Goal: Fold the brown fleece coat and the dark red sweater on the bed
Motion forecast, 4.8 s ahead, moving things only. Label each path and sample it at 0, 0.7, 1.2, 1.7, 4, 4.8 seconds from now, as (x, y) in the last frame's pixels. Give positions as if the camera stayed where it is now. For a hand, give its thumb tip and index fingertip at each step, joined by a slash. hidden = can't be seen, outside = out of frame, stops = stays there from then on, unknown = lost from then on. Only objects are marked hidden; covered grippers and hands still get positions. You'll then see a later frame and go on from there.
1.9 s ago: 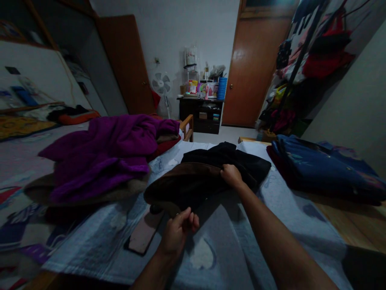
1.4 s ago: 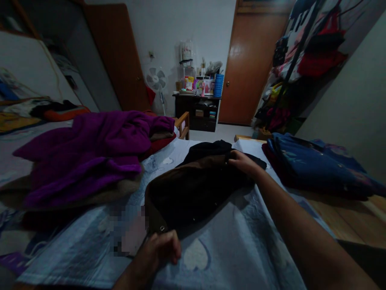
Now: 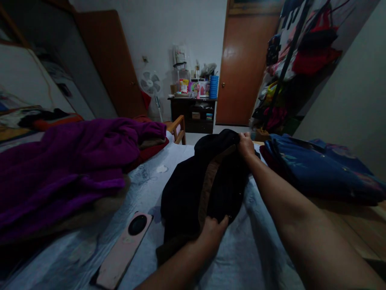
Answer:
black coat with brown fleece lining: (202, 185) (208, 198) (200, 199) (200, 196) (195, 203) (199, 210)
left hand: (222, 236)/(227, 219) (187, 195)/(192, 172) (169, 179)/(162, 165) (229, 172)/(230, 161) (193, 188)/(177, 170) (219, 199)/(204, 166)
right hand: (240, 143)/(235, 140) (233, 137)/(228, 135) (234, 175)/(230, 154) (242, 168)/(239, 161) unknown

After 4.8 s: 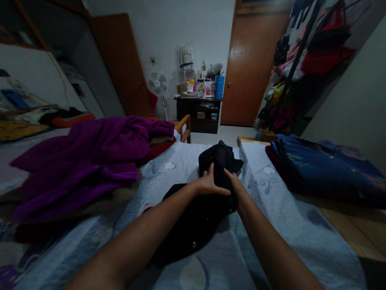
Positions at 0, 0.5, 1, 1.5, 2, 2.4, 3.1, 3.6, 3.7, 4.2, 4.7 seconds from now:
black coat with brown fleece lining: (208, 201) (211, 196) (209, 159) (85, 97) (104, 135) (95, 138) (100, 140) stops
floral denim jacket: (324, 164) (324, 164) (324, 164) (324, 164) (324, 164) (324, 164) (324, 164) (324, 164) (324, 164) (346, 166) (341, 155)
left hand: (226, 194)/(211, 163) (220, 193)/(213, 167) (206, 164)/(203, 135) (124, 122)/(107, 90) (138, 145)/(124, 129) (141, 153)/(132, 134) (131, 173)/(120, 145) (104, 179)/(108, 155) (112, 177)/(111, 152) (208, 213)/(210, 197) (223, 210)/(220, 197)
right hand: (222, 168)/(220, 168) (226, 175)/(224, 170) (237, 162)/(232, 159) (211, 199)/(212, 193) (210, 201)/(212, 197) (208, 200)/(205, 194) (208, 201)/(205, 195) (214, 196)/(212, 189) (227, 188)/(226, 179) (301, 179)/(308, 169) (312, 147)/(305, 145)

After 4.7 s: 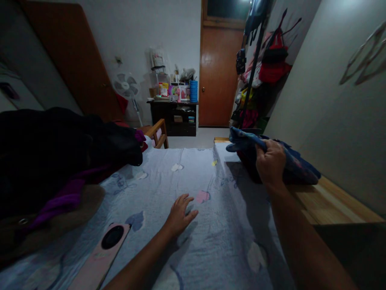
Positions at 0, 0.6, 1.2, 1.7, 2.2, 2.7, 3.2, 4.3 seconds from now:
floral denim jacket: (268, 149) (213, 188) (198, 205) (156, 242) (177, 229) hidden (165, 224) (156, 237)
left hand: (196, 212)/(195, 199) (196, 182)/(193, 168) (181, 182)/(178, 173) (151, 196)/(153, 190) (182, 220)/(182, 197) (146, 205)/(150, 191) (155, 200)/(158, 204) (164, 206)/(163, 198)
right hand: (259, 143)/(256, 142) (228, 181)/(230, 175) (220, 177)/(221, 171) (217, 194)/(209, 186) (201, 196)/(201, 184) (219, 156)/(220, 153) (222, 172)/(231, 167) unknown

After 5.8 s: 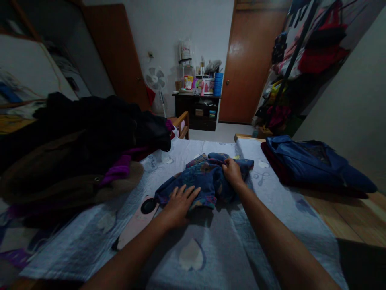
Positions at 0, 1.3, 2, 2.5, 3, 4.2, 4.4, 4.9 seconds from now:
floral denim jacket: (204, 181) (207, 178) (208, 176) (208, 176) (208, 176) (207, 176) (207, 176) (204, 190)
left hand: (189, 220)/(200, 189) (190, 196)/(189, 195) (189, 195)/(191, 197) (191, 194)/(194, 193) (195, 196)/(196, 192) (194, 200)/(193, 203) (194, 199)/(193, 203) (186, 226)/(187, 223)
right hand: (224, 165)/(222, 162) (196, 194)/(187, 191) (195, 196)/(191, 192) (196, 193)/(192, 192) (198, 193)/(195, 193) (201, 197)/(195, 199) (201, 195)/(197, 196) (219, 191)/(220, 196)

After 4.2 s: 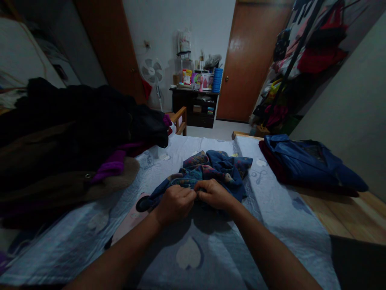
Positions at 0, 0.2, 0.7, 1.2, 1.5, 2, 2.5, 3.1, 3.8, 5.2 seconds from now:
floral denim jacket: (206, 173) (207, 174) (203, 188) (204, 191) (206, 196) (209, 203) (163, 116) (82, 114) (68, 117) (99, 108)
left hand: (193, 198)/(191, 201) (193, 197)/(192, 201) (184, 225)/(185, 221) (190, 186)/(191, 170) (193, 164)/(195, 165) (214, 176)/(213, 167) (175, 105)/(169, 86) (109, 125)/(94, 108) (97, 137)/(89, 115) unknown
right hand: (200, 195)/(194, 196) (199, 193)/(196, 194) (218, 189)/(219, 194) unknown

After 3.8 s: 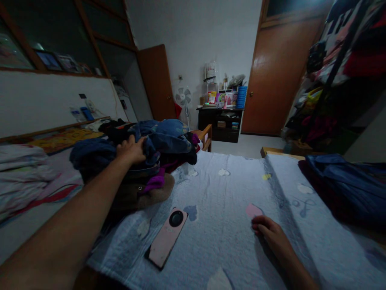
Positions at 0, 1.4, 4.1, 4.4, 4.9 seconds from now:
floral denim jacket: (139, 145) (164, 143) stops
blue leather jacket: (351, 183) (351, 183) (243, 215) stops
right hand: (257, 226)/(253, 222) (275, 214)/(273, 207) (266, 195)/(267, 193) (264, 195)/(261, 190) (271, 202)/(266, 191)

